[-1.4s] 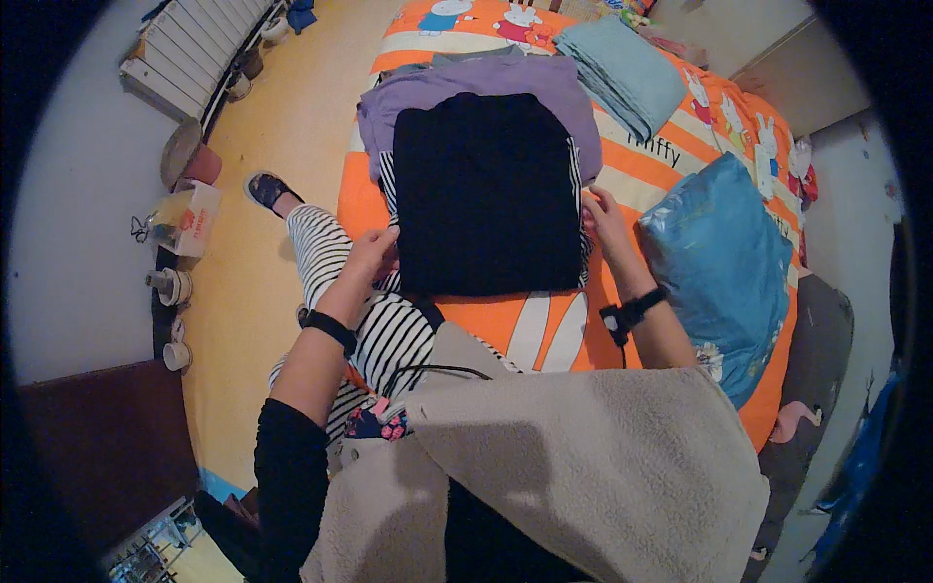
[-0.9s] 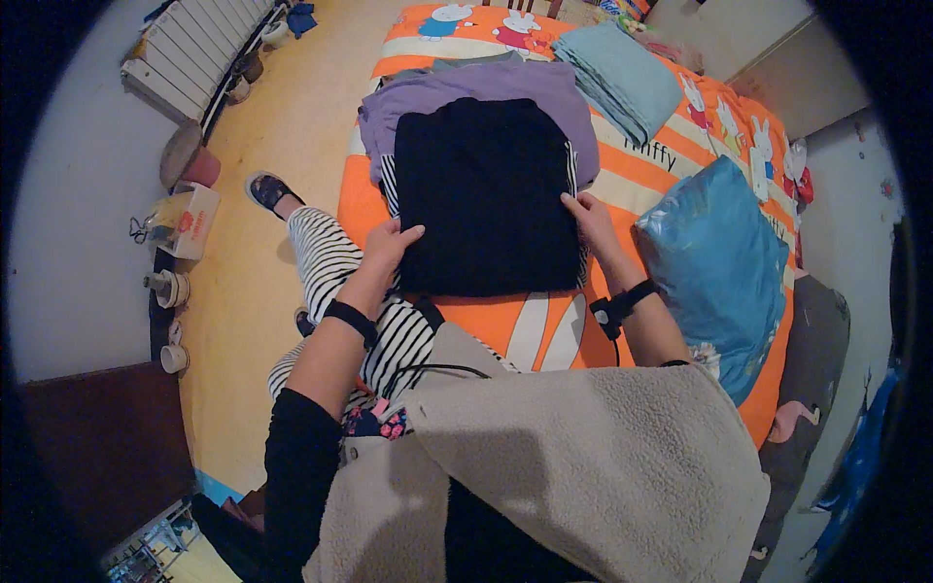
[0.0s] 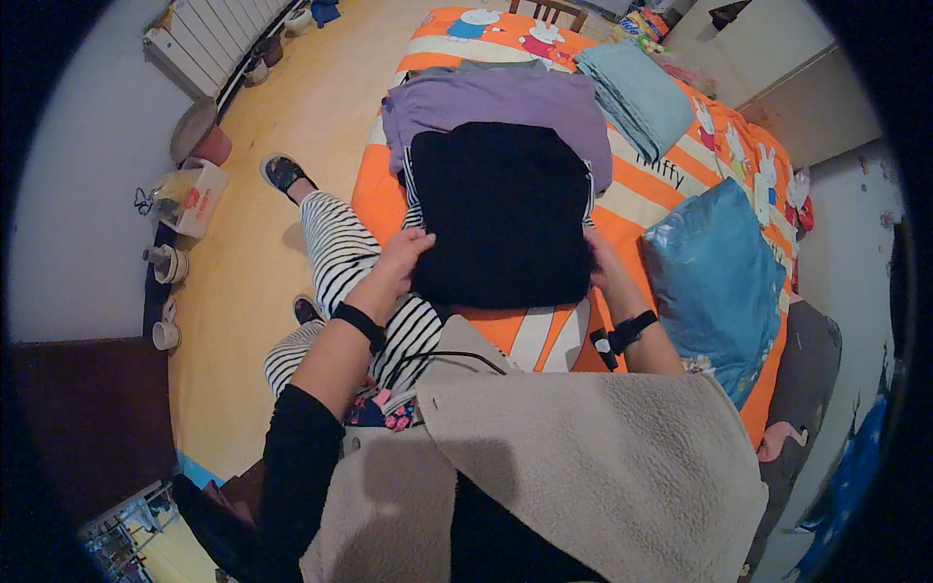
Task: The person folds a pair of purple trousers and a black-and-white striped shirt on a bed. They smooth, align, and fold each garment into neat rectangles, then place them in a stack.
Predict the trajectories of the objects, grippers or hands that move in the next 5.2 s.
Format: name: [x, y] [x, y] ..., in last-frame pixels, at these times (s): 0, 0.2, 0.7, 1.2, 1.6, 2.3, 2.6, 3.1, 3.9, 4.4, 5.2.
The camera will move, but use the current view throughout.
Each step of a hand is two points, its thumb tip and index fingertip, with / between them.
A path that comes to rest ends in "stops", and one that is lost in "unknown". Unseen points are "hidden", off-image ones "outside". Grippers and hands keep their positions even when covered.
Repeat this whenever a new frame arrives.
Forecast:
black-and-white striped shirt with black vest panel: [500, 217] [496, 210] [499, 218] [498, 242] [500, 244] [494, 277] [476, 406] [454, 215] [509, 186] [523, 210] [494, 203]
left hand: [427, 234]/[431, 236] [391, 232]/[385, 237] [424, 221]/[421, 210] [439, 220]/[423, 195] [439, 267]/[426, 230] [290, 320]/[278, 295] [203, 461]/[170, 442] [210, 93]/[215, 74] [380, 270]/[385, 262] [362, 299]/[364, 293] [434, 315]/[436, 308]
right hand: [583, 223]/[568, 224] [602, 222]/[596, 223] [590, 203]/[581, 200] [564, 226]/[569, 199] [578, 239]/[574, 224] [635, 319]/[624, 275] [722, 389]/[711, 336] [627, 62]/[622, 35] [619, 278]/[617, 272] [634, 308]/[632, 298] [574, 194]/[568, 167]

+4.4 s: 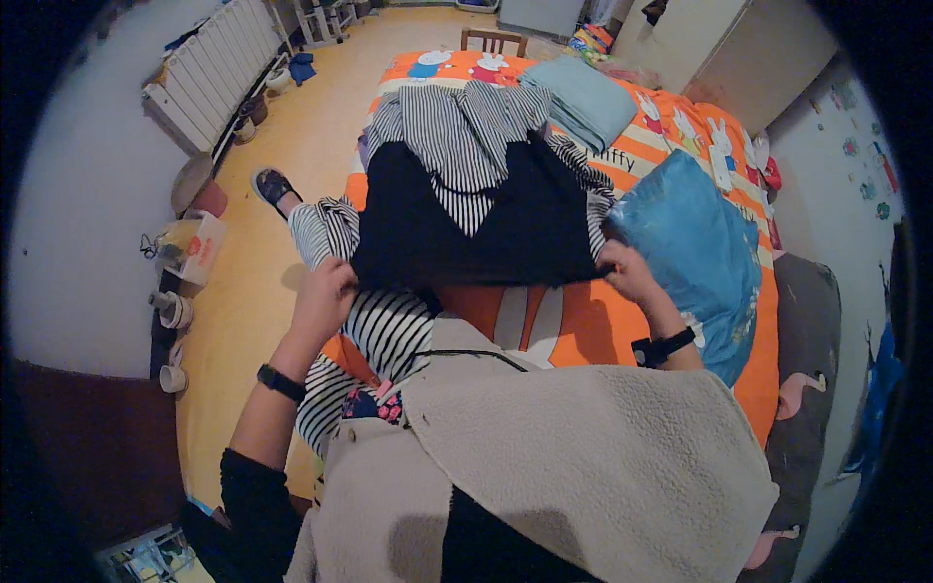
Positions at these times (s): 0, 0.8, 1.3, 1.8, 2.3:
black-and-white striped shirt with black vest panel: [478, 197] [460, 207] [447, 204] [436, 207] [433, 209]
left hand: [351, 289]/[352, 283] [417, 305]/[419, 300] [373, 280]/[362, 267] [367, 288]/[353, 279] [362, 306]/[352, 303]
right hand: [605, 277]/[600, 267] [533, 193]/[523, 169] [397, 174]/[390, 167] [377, 159]/[369, 156] [384, 136]/[379, 133]

